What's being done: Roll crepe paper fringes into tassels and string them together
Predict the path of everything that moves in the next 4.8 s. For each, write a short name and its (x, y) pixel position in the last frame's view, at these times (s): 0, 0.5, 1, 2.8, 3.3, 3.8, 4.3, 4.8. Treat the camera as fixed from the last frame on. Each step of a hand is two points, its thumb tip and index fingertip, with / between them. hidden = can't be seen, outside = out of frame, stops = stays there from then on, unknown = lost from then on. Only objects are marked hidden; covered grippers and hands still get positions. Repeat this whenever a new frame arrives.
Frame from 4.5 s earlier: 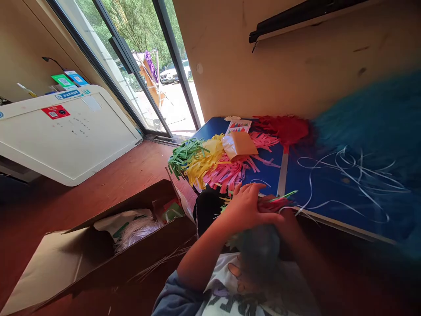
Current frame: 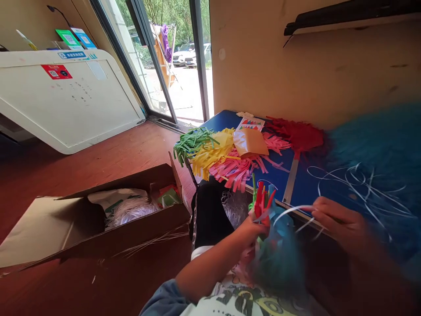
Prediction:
multicolored paper fringe bundle: (270, 235) (284, 236) hidden (261, 210) (278, 226) (277, 226) (267, 216) (260, 213)
long white ribbon: (303, 208) (258, 207) (278, 235) (291, 216) (283, 241) (282, 238) (291, 220) (296, 218)
left hand: (279, 232)/(274, 215) (296, 256)/(297, 229) unknown
right hand: (309, 213)/(298, 210) (248, 205)/(251, 208) (277, 182)/(273, 185) (283, 227)/(277, 230) (276, 215)/(271, 215) (285, 210)/(277, 206) (301, 207)/(284, 207) (280, 231)/(278, 226)

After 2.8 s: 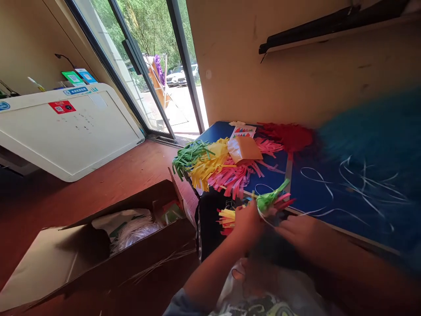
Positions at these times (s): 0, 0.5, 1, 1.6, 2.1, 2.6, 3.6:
multicolored paper fringe bundle: (262, 215) (279, 230) (278, 229) (267, 220) (261, 218) (267, 224) (260, 240)
long white ribbon: (289, 218) (282, 244) (281, 240) (290, 222) (295, 219) (308, 219) (289, 219)
left hand: (268, 218)/(263, 207) (288, 240)/(289, 231) (280, 237)/(279, 222) (269, 225)/(264, 207) (266, 220)/(257, 209) (271, 237)/(263, 219) (269, 245)/(272, 239)
right hand: (283, 229)/(278, 234) (273, 217)/(268, 219) (280, 212)/(273, 209) (297, 207)/(282, 209) (281, 234)/(279, 229) (294, 230)/(293, 240) (291, 208)/(286, 207)

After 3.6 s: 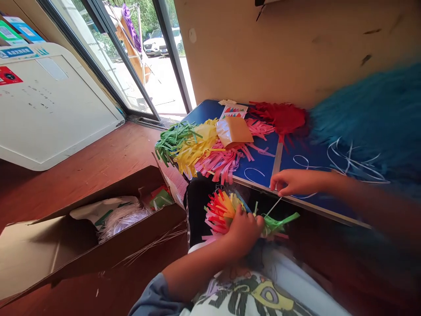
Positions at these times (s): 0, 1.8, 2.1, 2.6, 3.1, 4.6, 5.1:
multicolored paper fringe bundle: (247, 223) (255, 215) (272, 228) (239, 203) (244, 211) (254, 214) (258, 212)
long white ribbon: (276, 203) hidden (299, 192) (309, 193) (313, 211) (312, 197) (345, 166)
left hand: (256, 227)/(258, 221) (255, 229)/(256, 207) (268, 248)/(271, 219) (248, 207)/(242, 198) (252, 210)/(251, 199) (251, 220)/(255, 203) (270, 228)/(262, 210)

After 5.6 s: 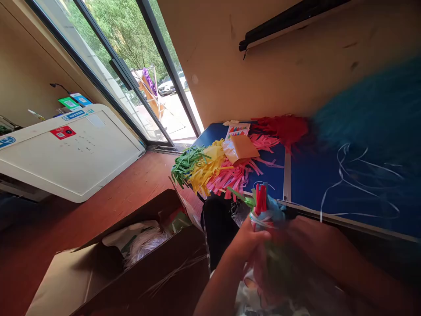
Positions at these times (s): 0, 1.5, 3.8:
multicolored paper fringe bundle: (266, 226) (246, 213) (262, 217)
long white ribbon: (324, 200) (316, 221) (270, 209)
left hand: (273, 232)/(270, 214) (257, 218)/(249, 209) (266, 227)/(266, 214)
right hand: (289, 228)/(289, 236) (281, 244)/(285, 254) (273, 230)/(265, 230)

